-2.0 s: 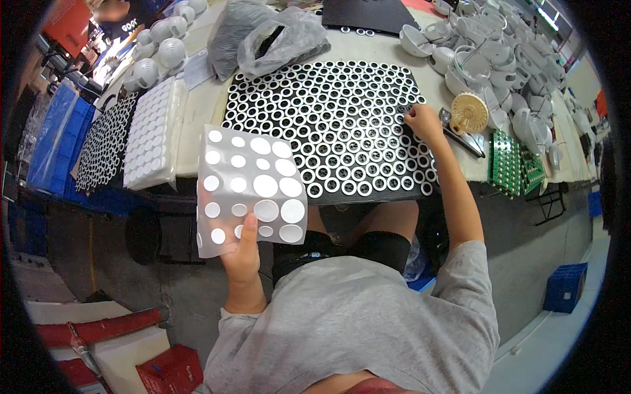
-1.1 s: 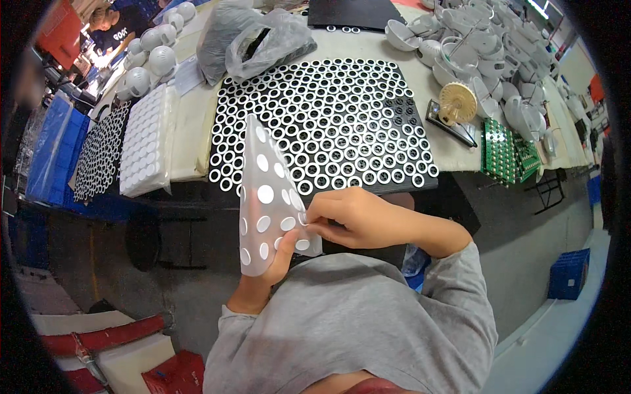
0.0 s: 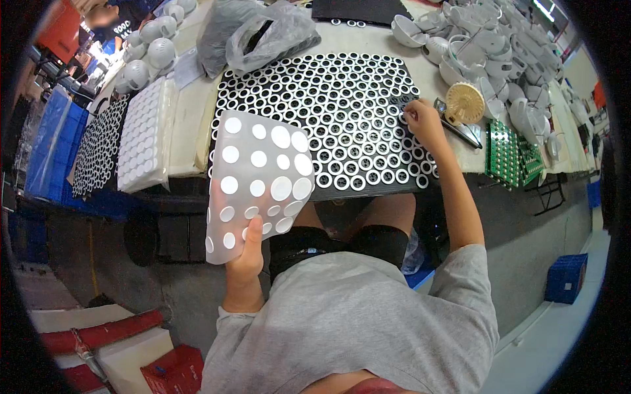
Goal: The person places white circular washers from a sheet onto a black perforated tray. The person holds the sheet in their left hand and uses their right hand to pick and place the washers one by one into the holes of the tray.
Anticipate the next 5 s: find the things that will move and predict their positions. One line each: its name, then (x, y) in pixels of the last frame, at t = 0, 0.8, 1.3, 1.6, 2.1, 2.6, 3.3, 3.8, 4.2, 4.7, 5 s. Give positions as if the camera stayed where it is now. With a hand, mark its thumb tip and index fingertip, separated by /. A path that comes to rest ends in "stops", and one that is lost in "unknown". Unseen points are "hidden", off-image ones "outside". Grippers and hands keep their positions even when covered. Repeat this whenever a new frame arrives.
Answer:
translucent sheet with white circles: (258, 183) (258, 186) (281, 193) (289, 198) (281, 186) (268, 187) (271, 187) (299, 189) (300, 201) (297, 189) (289, 194)
white ring washer: hidden hidden hidden (315, 215) (411, 123) (418, 120) (413, 119) stops
left hand: (255, 219)/(223, 189) (260, 221)/(225, 188) (286, 230)/(257, 192) (295, 235)/(274, 197) (276, 223)/(254, 197) (267, 218)/(248, 190) (267, 220)/(248, 193) (295, 222)/(287, 194) (303, 230)/(301, 206) (289, 225)/(289, 204) (295, 226)/(296, 204)
right hand: (407, 114)/(409, 113) (400, 119)/(401, 113) (312, 218)/(324, 205) (324, 217)/(330, 209) (419, 129)/(419, 131) (424, 119)/(428, 125) (414, 118)/(419, 118) (357, 194)/(366, 181) (338, 228)/(348, 214) (344, 235)/(357, 218) (328, 229)/(345, 217)

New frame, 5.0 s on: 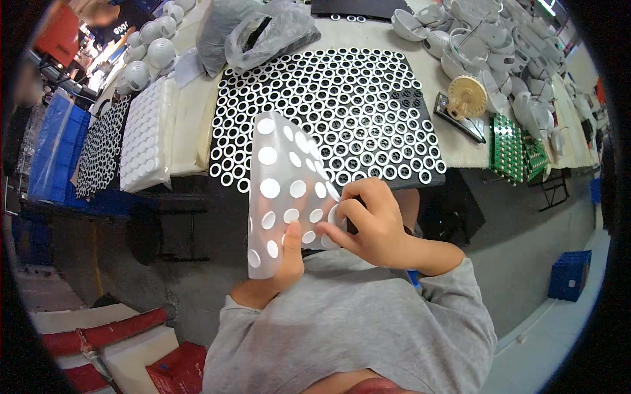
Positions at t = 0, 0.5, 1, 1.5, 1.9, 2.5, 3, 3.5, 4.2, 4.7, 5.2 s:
translucent sheet with white circles: (289, 191) (289, 193) (277, 185) (253, 181) (257, 183) (264, 184) (282, 193) (283, 186) (263, 180) (269, 181) (284, 196)
white ring washer: hidden (328, 217) (345, 191) (417, 102) stops
white ring washer: hidden hidden hidden hidden hidden hidden (323, 208) (335, 188) (407, 103) (402, 100) (401, 102)
left hand: (295, 223)/(296, 201) (294, 225)/(292, 199) (269, 218)/(252, 192) (249, 214)/(237, 192) (254, 217)/(247, 195) (253, 222)/(233, 185) (277, 232)/(263, 192) (272, 226)/(261, 192) (257, 220)/(239, 182) (265, 223)/(258, 194) (260, 247)/(267, 196)
right hand: (329, 226)/(345, 214) (332, 222)/(336, 215) (359, 178)/(360, 174) (424, 101)/(425, 103) (425, 102)/(429, 106) (411, 103)/(417, 103) (326, 218)/(335, 210) (349, 179)/(348, 177) (411, 103)/(415, 105) (401, 104)/(406, 103) (322, 202)/(327, 196)

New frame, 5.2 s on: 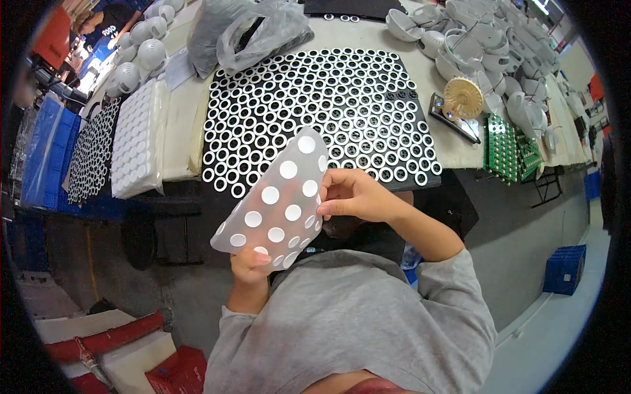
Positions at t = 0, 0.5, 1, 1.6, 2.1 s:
translucent sheet with white circles: (280, 202) (274, 205) (270, 204) (243, 198) (243, 196)
white ring washer: (319, 201) (315, 206) (324, 205) (394, 93) (396, 95)
left hand: (257, 256)/(262, 202) (236, 247)/(258, 194) (225, 248)/(242, 196) (208, 251)/(213, 199) (207, 246)/(213, 197)
right hand: (319, 208)/(323, 202) (322, 210)/(324, 206) (334, 199)/(333, 195) (398, 92)/(400, 95) (398, 94)/(404, 97)

